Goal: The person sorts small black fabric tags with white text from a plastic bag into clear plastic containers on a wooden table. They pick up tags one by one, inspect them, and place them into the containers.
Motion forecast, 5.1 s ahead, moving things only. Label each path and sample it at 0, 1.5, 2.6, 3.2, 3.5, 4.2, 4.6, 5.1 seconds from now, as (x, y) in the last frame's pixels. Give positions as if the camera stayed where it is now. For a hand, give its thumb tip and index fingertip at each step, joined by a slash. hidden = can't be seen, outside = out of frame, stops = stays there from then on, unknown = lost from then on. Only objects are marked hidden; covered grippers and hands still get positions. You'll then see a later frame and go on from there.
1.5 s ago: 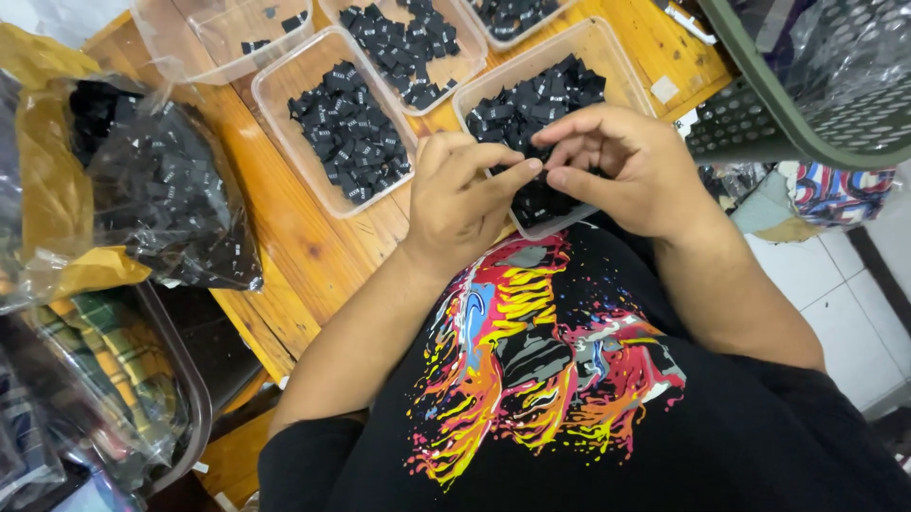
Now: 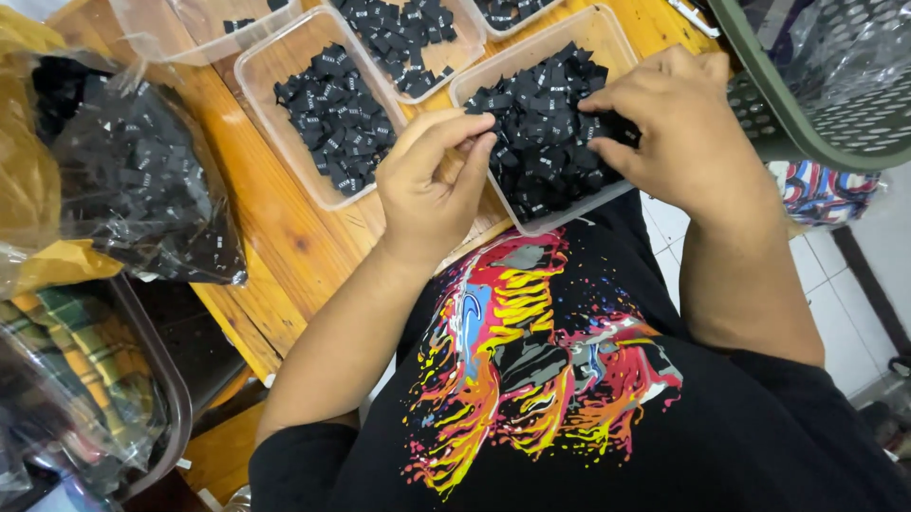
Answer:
bunch of small black fabric tags: (480, 114) (503, 142) (494, 137) (513, 152) (516, 162) (507, 149) (520, 150) (511, 141)
left hand: (490, 137)/(489, 123) (510, 155)/(504, 131) (483, 135)/(491, 122) (522, 158)/(517, 138) (538, 175)/(522, 146) (518, 161)/(511, 137) (514, 158)/(521, 142) (517, 156)/(520, 123)
right hand: (591, 148)/(584, 111) (520, 153)/(534, 85) (506, 167)/(516, 145) (541, 145)/(543, 148) (539, 145)/(541, 148) (529, 149)/(534, 146) (556, 138)/(555, 128) (538, 150)/(538, 146)

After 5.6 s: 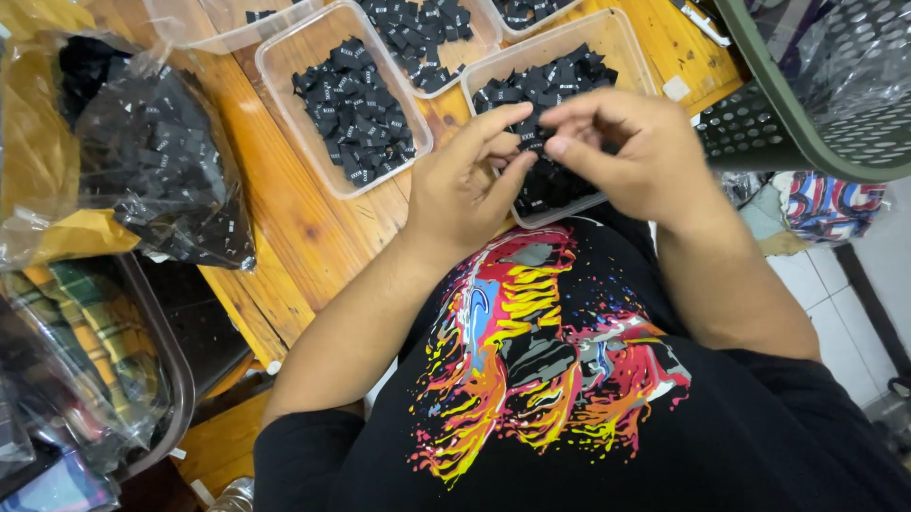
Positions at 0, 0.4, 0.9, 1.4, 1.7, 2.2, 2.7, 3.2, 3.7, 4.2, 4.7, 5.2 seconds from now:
bunch of small black fabric tags: (524, 134) (508, 122) (511, 126) (520, 136) (520, 138) (521, 137) (523, 137) (524, 137) (524, 138) (524, 140) (513, 127) (514, 125)
left hand: (528, 155)/(521, 109) (511, 139)/(502, 101) (515, 143)/(510, 105) (513, 143)/(522, 148) (510, 140)/(521, 144) (513, 141)/(521, 146) (510, 142)/(521, 146) (512, 141)/(524, 136) (514, 141)/(525, 133) (512, 142)/(525, 137) (512, 142)/(508, 100) (520, 147)/(506, 102)
right hand: (552, 144)/(548, 120) (603, 110)/(590, 88) (589, 125)/(580, 83) (574, 134)/(575, 113) (562, 180)/(536, 145) (616, 118)/(568, 93) (542, 155)/(543, 152) (575, 117)/(559, 94) (600, 111)/(569, 86) (552, 163)/(553, 165) (557, 171)/(549, 163) (567, 123)/(575, 114)

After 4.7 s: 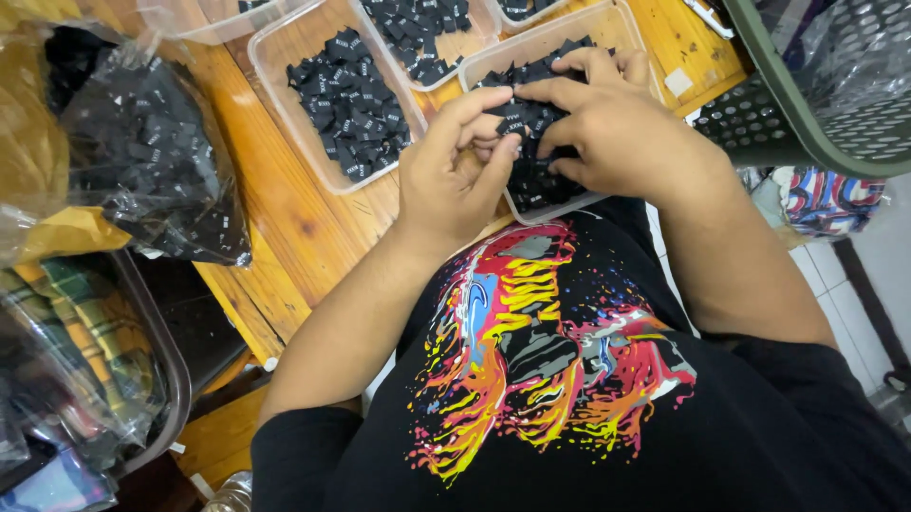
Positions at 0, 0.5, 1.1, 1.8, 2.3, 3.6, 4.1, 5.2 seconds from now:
bunch of small black fabric tags: (512, 121) (513, 119) (518, 127) (535, 142) (537, 141) (517, 123) (516, 123) (508, 119)
left hand: (512, 136)/(507, 94) (520, 142)/(505, 95) (518, 144)/(508, 98) (519, 142)/(531, 138) (520, 143)/(533, 135) (520, 144)/(508, 100) stops
right hand: (558, 165)/(549, 157) (567, 117)/(576, 107) (559, 132)/(563, 137) (555, 127)/(552, 153) (552, 132)/(549, 151) (541, 118)/(543, 122) (553, 133)/(555, 146) (551, 140)/(554, 132)

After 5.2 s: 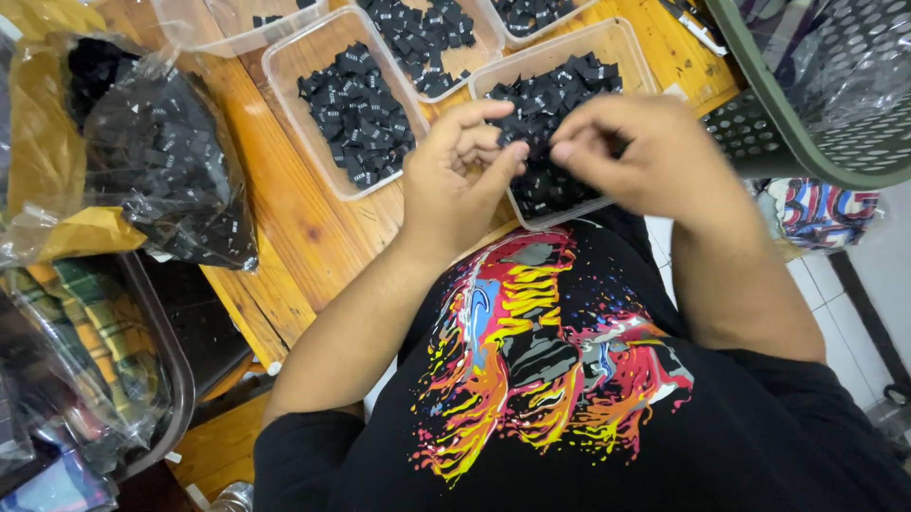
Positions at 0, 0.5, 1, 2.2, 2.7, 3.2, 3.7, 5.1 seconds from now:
bunch of small black fabric tags: (512, 131) (491, 115) (498, 127) (513, 136) (505, 135) (509, 141) (478, 119) (424, 151)
left hand: (524, 149)/(509, 109) (500, 130)/(484, 101) (507, 140)/(503, 113) (519, 151)/(506, 113) (521, 151)/(502, 109) (527, 157)/(508, 114) (480, 131)/(480, 98) (421, 99)/(429, 143)
right hand: (554, 152)/(556, 144) (564, 157)/(564, 126) (573, 124)/(578, 118) (538, 137)/(533, 149) (588, 116)/(563, 104) (537, 146)/(538, 125) (578, 136)/(564, 113) (532, 169)/(525, 127)

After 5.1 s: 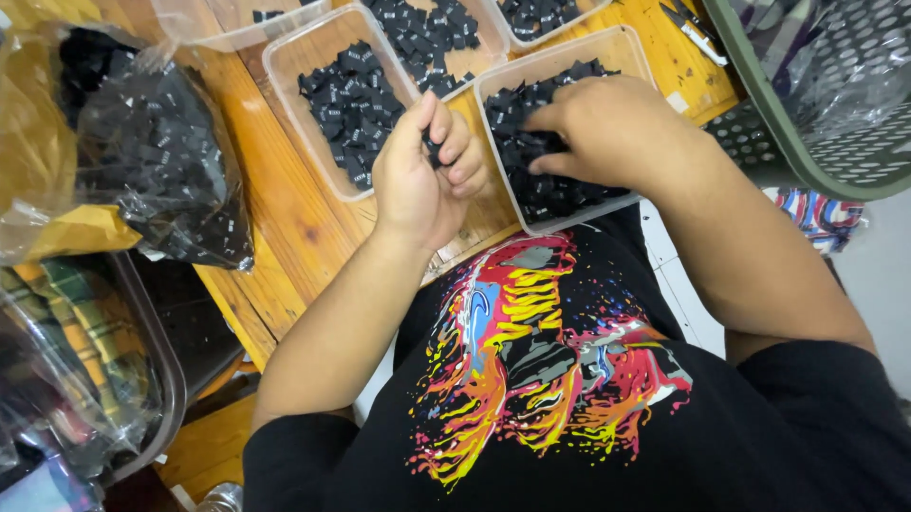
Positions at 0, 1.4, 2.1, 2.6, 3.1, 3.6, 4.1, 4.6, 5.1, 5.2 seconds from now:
bunch of small black fabric tags: (431, 149) hidden (432, 147) (431, 149) hidden hidden hidden (469, 167) stops
small black fabric tag: hidden hidden hidden hidden (540, 126) (534, 130) (534, 131) (519, 155) hidden hidden
left hand: (429, 96)/(437, 141) (413, 86)/(432, 159) (404, 87)/(439, 141) (403, 89)/(440, 141) (519, 137)/(515, 117) (518, 141)/(521, 143) (521, 143)/(520, 144) (468, 105)/(507, 133) (467, 103)/(526, 140) (470, 100)/(511, 131)
right hand: (536, 169)/(529, 127) (586, 121)/(579, 94) (517, 137)/(514, 102) (518, 127)/(518, 122) (546, 118)/(549, 103) (545, 137)/(536, 111) (543, 144)/(532, 112) (528, 151)/(522, 125) (504, 153)/(473, 140) (497, 153)/(475, 133)

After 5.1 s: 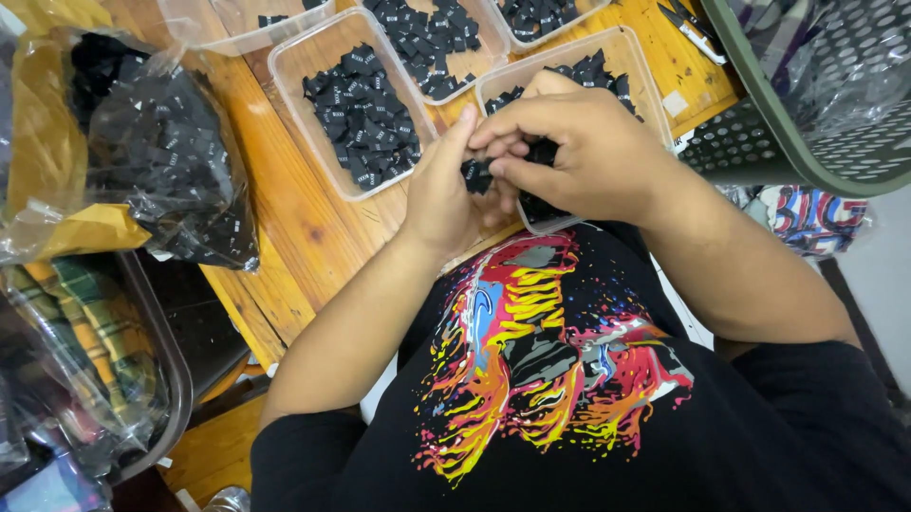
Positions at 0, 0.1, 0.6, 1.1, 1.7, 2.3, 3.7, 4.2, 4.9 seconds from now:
left hand: (468, 106)/(526, 143) (471, 103)/(511, 134) (440, 91)/(453, 151) (441, 96)/(452, 153) (443, 98)/(455, 150) (454, 102)/(456, 155) stops
right hand: (504, 155)/(474, 143) (498, 155)/(476, 136) (544, 147)/(530, 128) (530, 161)/(517, 157) (553, 133)/(539, 114) (560, 134)/(533, 107) (585, 117)/(566, 93) (628, 106)/(585, 81) (565, 142)/(554, 134)

